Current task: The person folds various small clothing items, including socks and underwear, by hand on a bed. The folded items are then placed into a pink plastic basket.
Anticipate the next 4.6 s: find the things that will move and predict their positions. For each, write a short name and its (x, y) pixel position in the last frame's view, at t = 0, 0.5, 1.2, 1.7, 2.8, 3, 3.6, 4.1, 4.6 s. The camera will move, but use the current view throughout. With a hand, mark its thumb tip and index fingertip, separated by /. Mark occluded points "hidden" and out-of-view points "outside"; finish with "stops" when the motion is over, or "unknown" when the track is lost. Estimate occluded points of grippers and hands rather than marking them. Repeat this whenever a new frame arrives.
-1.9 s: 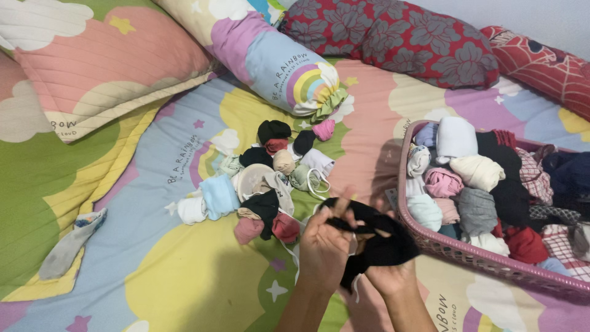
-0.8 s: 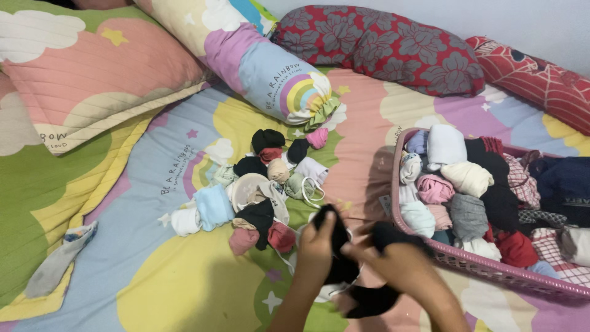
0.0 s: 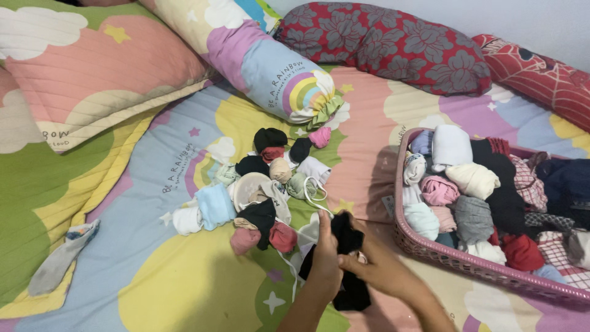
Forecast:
black pair of socks: (347, 254) (367, 241) (339, 254) (352, 245) (349, 240) (348, 233) (345, 248) (341, 252) (360, 239)
left hand: (321, 218)/(348, 220) (358, 271)/(343, 247) (323, 268)/(320, 270) (323, 231)/(331, 237) (337, 240)/(333, 242) (333, 236)/(331, 221) (341, 233)/(340, 241) (350, 265)/(340, 262) (347, 247)/(345, 221)
right hand: (341, 262)/(346, 217) (409, 213)/(396, 217) (368, 229)/(359, 232) (348, 244)/(341, 248) (350, 255)/(361, 261) (354, 252)/(365, 257) (352, 260)/(340, 217) (351, 256)/(336, 230) (372, 247)/(366, 223)

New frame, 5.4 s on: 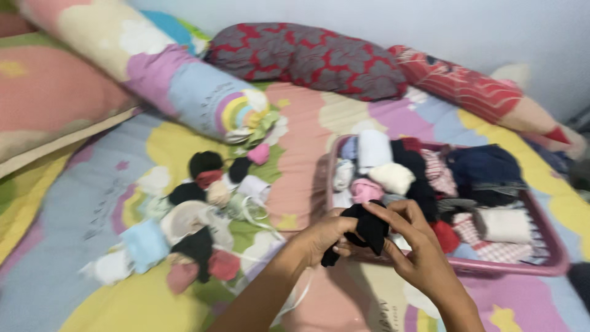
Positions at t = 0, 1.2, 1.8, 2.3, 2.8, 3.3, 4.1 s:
black pair of socks: (364, 228) (442, 215) (452, 228) stops
lavender-white rolled garment: (254, 190) (254, 190) (254, 190) (263, 189) (253, 211) (369, 221) hidden
left hand: (366, 227)/(365, 228) (438, 247)/(443, 225) (246, 253)/(241, 231) (247, 253)/(236, 235) (244, 201)/(253, 192) (361, 208)/(370, 214) (367, 154)/(359, 139)
right hand: (380, 246)/(370, 208) (443, 232)/(467, 210) (268, 194)/(270, 174) (263, 187)/(265, 189) (260, 229)/(264, 185) (373, 255)/(379, 207) (357, 166)/(358, 146)

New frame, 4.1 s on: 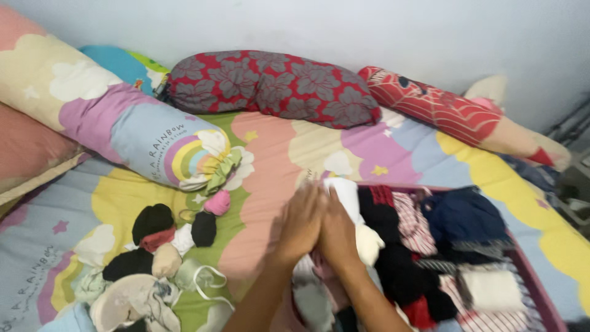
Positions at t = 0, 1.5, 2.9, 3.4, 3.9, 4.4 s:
bright pink rolled garment: (218, 203) (224, 212) hidden outside stops
small black rolled garment: (204, 229) (186, 225) hidden outside hidden hidden
black rolled garment: (128, 265) (128, 265) (128, 265) (128, 265) (128, 265) (113, 269)
left hand: (324, 204)/(317, 183) (195, 231)/(182, 217) outside/(467, 284) (185, 306)/(177, 254) (78, 291)/(60, 270) (96, 278)/(96, 262)
right hand: (315, 218)/(315, 193) (222, 219)/(229, 212) (445, 307)/(466, 267) (184, 276)/(187, 229) (98, 292)/(92, 263) (126, 266)/(119, 248)

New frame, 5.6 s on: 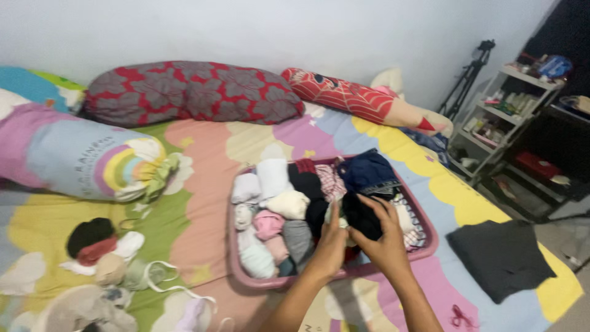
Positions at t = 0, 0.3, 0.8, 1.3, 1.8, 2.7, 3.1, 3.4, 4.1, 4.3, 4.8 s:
pale green rolled garment: (339, 217) (348, 220) hidden hidden hidden hidden (349, 234) stops
black rolled garment: (362, 218) (373, 232) (382, 223) stops
black, red and white garment bunch: (95, 243) (95, 243) (95, 243) (95, 243) (82, 254) (111, 209) (273, 205) (334, 192) (331, 187) (335, 198) (335, 198)
lavender sock: (194, 315) (194, 315) (194, 315) (194, 315) hidden hidden hidden hidden hidden hidden outside
left hand: (347, 226)/(334, 196) (358, 255)/(355, 216) (305, 227)/(311, 192) (80, 290)/(53, 249) (75, 290)/(54, 264) (98, 207)/(86, 200) (259, 198)/(263, 186) (318, 190)/(322, 188) (315, 201)/(310, 184) (245, 229)/(234, 208) outside
right hand: (349, 231)/(361, 197) (358, 239)/(370, 209) (311, 218)/(327, 180) (91, 276)/(78, 239) (76, 276)/(67, 236) (91, 243)/(98, 198) (261, 236)/(251, 201) (342, 217)/(331, 185) (327, 213)/(324, 180) (248, 239)/(241, 214) outside

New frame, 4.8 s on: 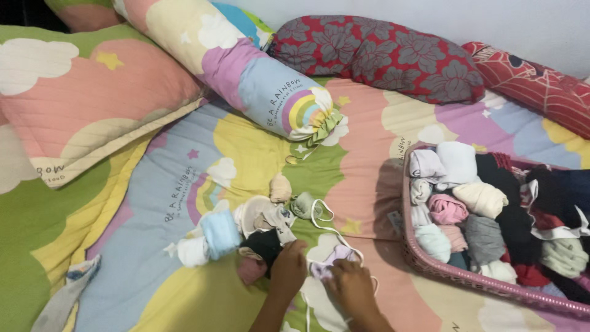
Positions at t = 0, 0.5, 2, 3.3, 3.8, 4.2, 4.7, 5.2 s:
lavender sock: (332, 261) (443, 233) outside hidden hidden hidden hidden hidden
loose black sock bundle: (264, 246) (264, 246) (264, 246) (259, 239) (297, 233) (323, 275) stops
grey sock with blue pattern: (279, 222) (279, 222) (279, 222) (290, 219) (354, 216) (351, 233) (334, 242) (295, 243)
light blue rolled garment: (220, 233) (220, 233) (220, 233) (220, 233) (220, 233) (220, 233) (252, 241) (246, 239)
white rolled garment: (193, 251) (193, 251) (193, 251) (193, 251) (193, 251) (193, 251) (251, 269) (239, 269)
left hand: (301, 253)/(303, 245) (441, 233)/(437, 234) (448, 232)/(461, 195) (253, 247)/(247, 250) (293, 237)/(299, 240) (235, 253)/(223, 226) (245, 249)/(252, 254) (179, 251)/(166, 244)
right hand: (327, 282)/(330, 268) (455, 217)/(454, 210) (460, 236)/(460, 215) (295, 229)/(299, 229) (352, 186)/(352, 183) (350, 215)/(344, 208) (334, 223)/(328, 212) (305, 234)/(307, 219)

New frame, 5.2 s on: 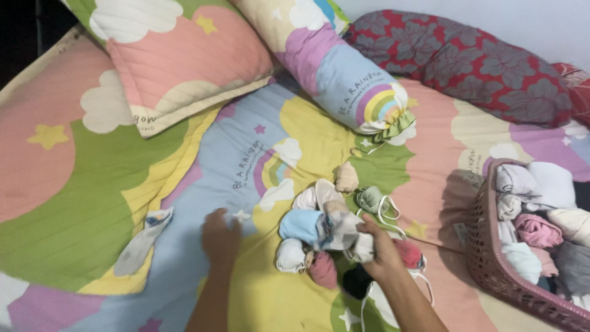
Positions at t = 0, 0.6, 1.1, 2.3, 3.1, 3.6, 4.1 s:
grey sock with blue pattern: (346, 235) (211, 204) (168, 171) (250, 184) (527, 191) (526, 200) (544, 239)
grey sock with blue pattern: (142, 243) (148, 213) (165, 225) (249, 187) (513, 192) (510, 200) (525, 237)
left hand: (235, 218)/(224, 209) (173, 230)/(155, 211) (194, 245)/(186, 238) (233, 171)/(244, 167) (482, 212)/(507, 183) (482, 185)/(476, 190) (481, 201)/(491, 204)
right hand: (361, 228)/(361, 214) (232, 177)/(228, 180) (195, 157)/(189, 156) (249, 165)/(251, 162) (504, 185)/(481, 187) (492, 199)/(474, 202) (528, 230)/(498, 223)

